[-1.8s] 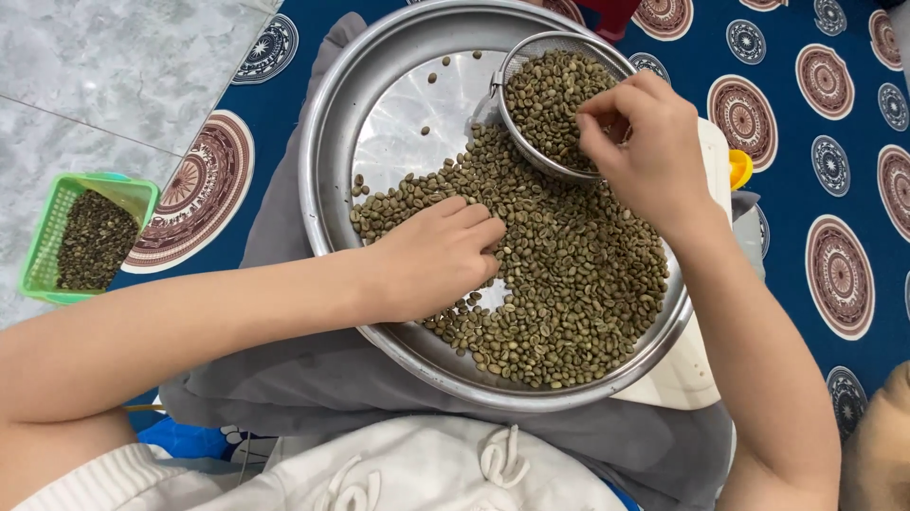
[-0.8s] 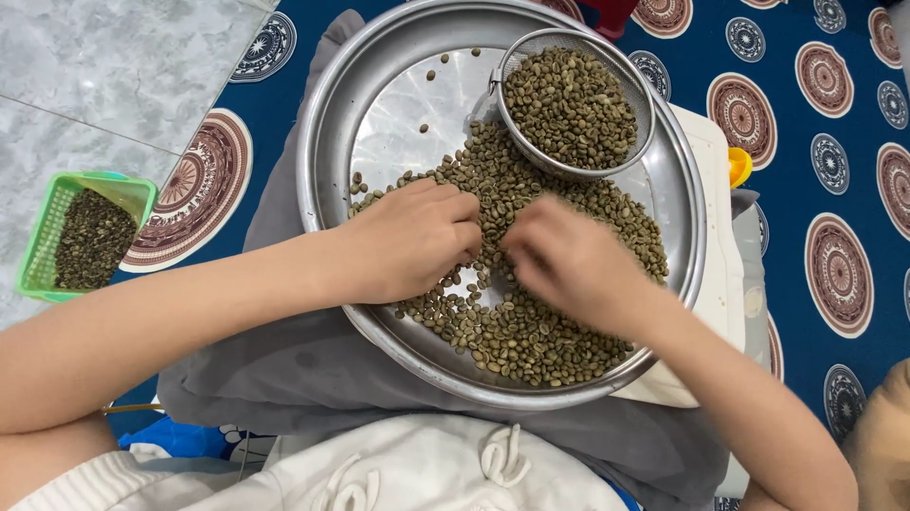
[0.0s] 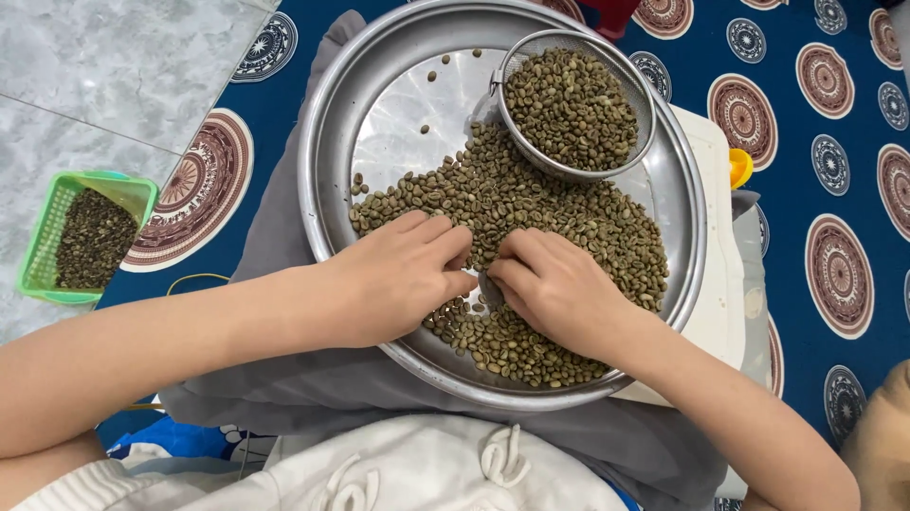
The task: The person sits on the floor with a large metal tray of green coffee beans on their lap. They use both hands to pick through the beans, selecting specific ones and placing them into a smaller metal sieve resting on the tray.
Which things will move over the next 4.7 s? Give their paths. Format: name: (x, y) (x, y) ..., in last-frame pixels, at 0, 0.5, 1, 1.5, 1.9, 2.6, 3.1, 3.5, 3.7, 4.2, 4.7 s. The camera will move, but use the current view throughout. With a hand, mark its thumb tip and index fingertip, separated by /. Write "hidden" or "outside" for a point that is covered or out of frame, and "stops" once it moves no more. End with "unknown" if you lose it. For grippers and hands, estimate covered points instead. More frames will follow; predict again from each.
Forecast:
green coffee bean: hidden hidden hidden hidden hidden hidden hidden hidden hidden (479, 270) (582, 125)
left hand: (427, 277)/(457, 282) (449, 287)/(482, 292) (469, 241)/(494, 253) (440, 230)/(481, 256) (435, 193)/(475, 217) (439, 238)/(474, 251) (429, 237)/(449, 262) (426, 239)/(451, 269) (421, 243)/(451, 271) (425, 239)/(450, 269) (420, 268)/(454, 267)
right hand: (500, 268)/(502, 270) (572, 144)/(576, 145) (544, 266)/(517, 263) (531, 267)/(495, 271) (557, 254)/(523, 249) (523, 279)/(490, 263) (515, 286)/(486, 273) (516, 277)/(483, 270) (506, 277)/(471, 269) (495, 281)/(481, 278) (592, 132)/(580, 123)

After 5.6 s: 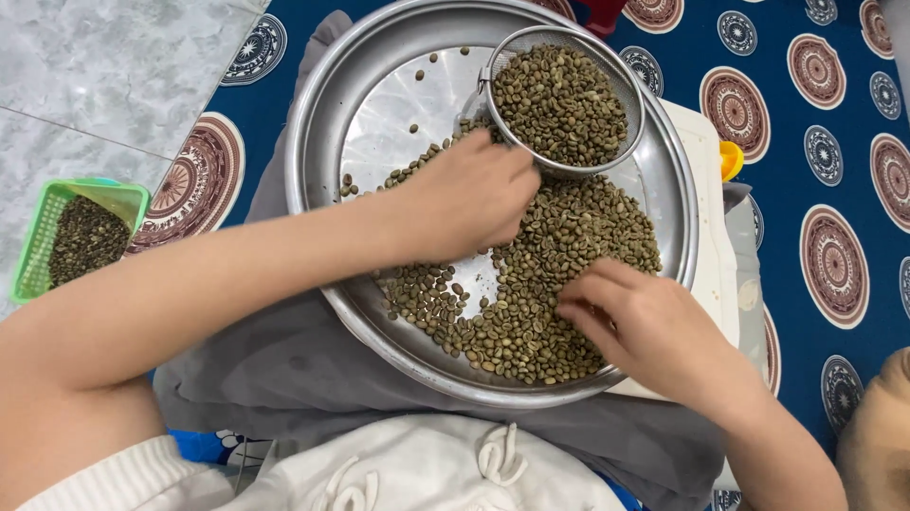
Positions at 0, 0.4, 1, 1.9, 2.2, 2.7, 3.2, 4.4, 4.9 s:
left hand: (515, 193)/(514, 187) (526, 94)/(530, 77) (473, 239)/(486, 246) (457, 295)/(453, 294) (463, 294)/(456, 296) (458, 290)/(454, 292) (454, 285)/(456, 288) (461, 281)/(458, 285) (460, 280)/(459, 283)
right hand: (576, 312)/(569, 306) (581, 296)/(577, 281) (567, 256)/(557, 243) (499, 309)/(499, 307) (551, 268)/(537, 265) (556, 190)/(542, 189) (501, 310)/(501, 303) (535, 254)/(519, 251) (527, 284)/(521, 284)

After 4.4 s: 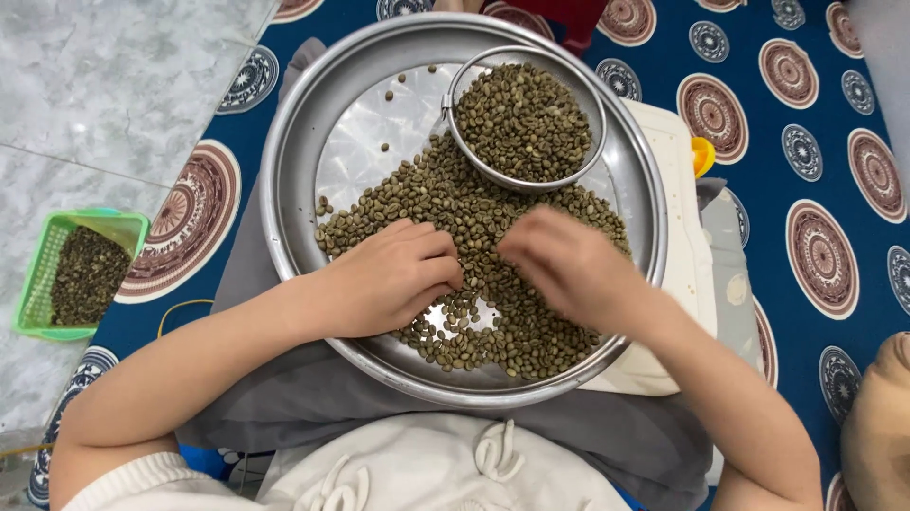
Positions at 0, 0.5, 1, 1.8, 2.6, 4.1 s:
green coffee bean: hidden hidden hidden hidden (414, 276) (397, 176)
left hand: (448, 282)/(446, 286) (447, 281)/(447, 285) (407, 232)/(417, 239) (384, 234)/(394, 212) (364, 273)/(363, 258) (377, 188)/(407, 203)
right hand: (518, 253)/(503, 250) (513, 282)/(507, 282) (522, 244)/(517, 241) (484, 301)/(475, 298) (444, 293)/(422, 284) (411, 171)/(408, 173)

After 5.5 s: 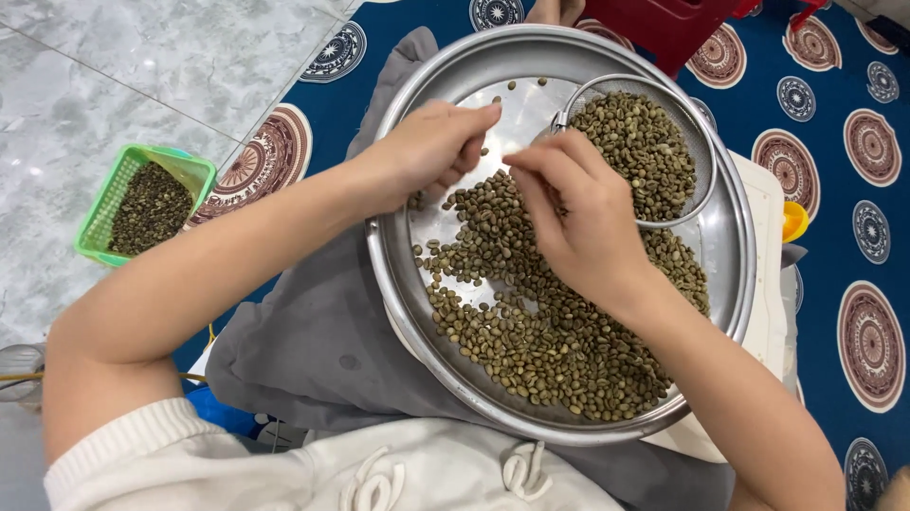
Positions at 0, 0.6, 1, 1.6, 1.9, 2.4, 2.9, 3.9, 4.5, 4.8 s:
green coffee bean: hidden hidden hidden hidden hidden hidden hidden (491, 230) (596, 153) hidden
left hand: (494, 105)/(471, 163) (677, 85)/(677, 90) (665, 111)/(680, 126) (527, 177)/(540, 193) (466, 261)/(471, 259) (460, 219)/(513, 226) (460, 214)/(492, 218) (444, 217)/(460, 220) (483, 205)/(497, 213) (461, 194)/(471, 204)
right hand: (521, 169)/(502, 161) (539, 283)/(525, 258) (518, 327)/(498, 304) (589, 287)/(566, 270) (581, 326)/(562, 310) (552, 286)/(514, 259) (562, 253)/(537, 243) (503, 237)/(497, 234) (614, 160)/(601, 157) (570, 228)/(546, 221)

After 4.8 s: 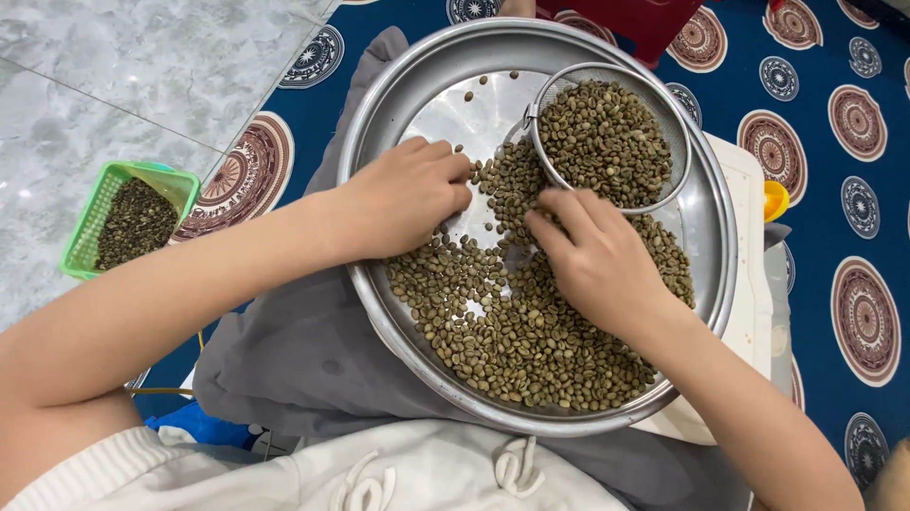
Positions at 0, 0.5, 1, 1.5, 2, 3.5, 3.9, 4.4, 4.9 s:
green coffee bean: (529, 213) (585, 155) hidden hidden hidden hidden hidden hidden hidden
green coffee bean: hidden hidden hidden hidden hidden hidden (551, 253) (610, 166) hidden
left hand: (442, 193)/(454, 203) (475, 211)/(505, 214) (521, 221)/(545, 218) (478, 186)/(488, 184) (494, 231)/(495, 228) (590, 171)/(580, 157) (575, 191)/(557, 188) (568, 188)/(550, 188) (556, 197)/(544, 192)
right hand: (552, 222)/(528, 216) (615, 174)/(585, 156) (597, 212)/(594, 187) (585, 209)/(581, 198) (536, 231)/(546, 239) (565, 260)/(564, 242) (563, 263)/(556, 262) (612, 172)/(618, 167) (613, 361)/(664, 268)

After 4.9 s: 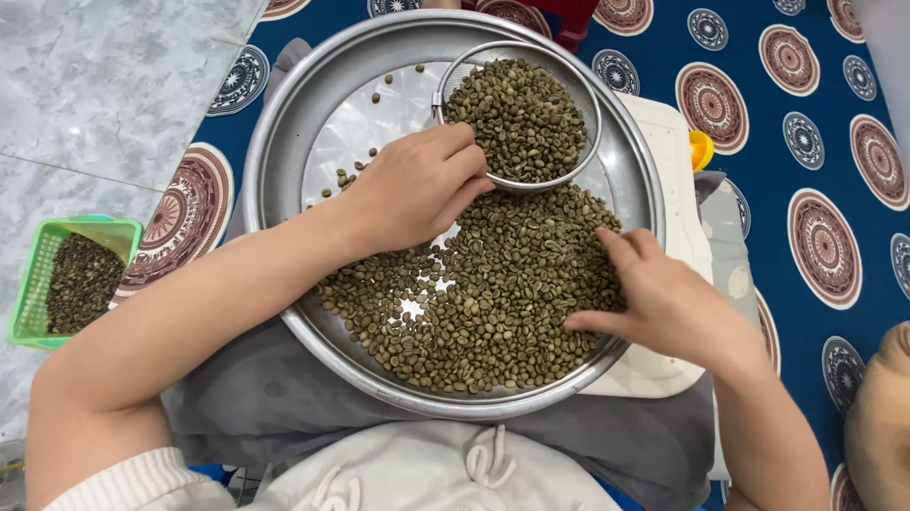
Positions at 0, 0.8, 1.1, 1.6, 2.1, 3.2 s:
left hand: (483, 178)/(470, 175) (470, 194)/(462, 197) (467, 192)/(456, 194) (465, 192)/(454, 194) (525, 235)/(524, 230) (499, 248)/(511, 248)
right hand: (571, 330)/(608, 231) (555, 266)/(539, 259) (547, 276)/(544, 264) (552, 274)/(548, 270) (554, 269)/(544, 262) (566, 263)/(552, 251)

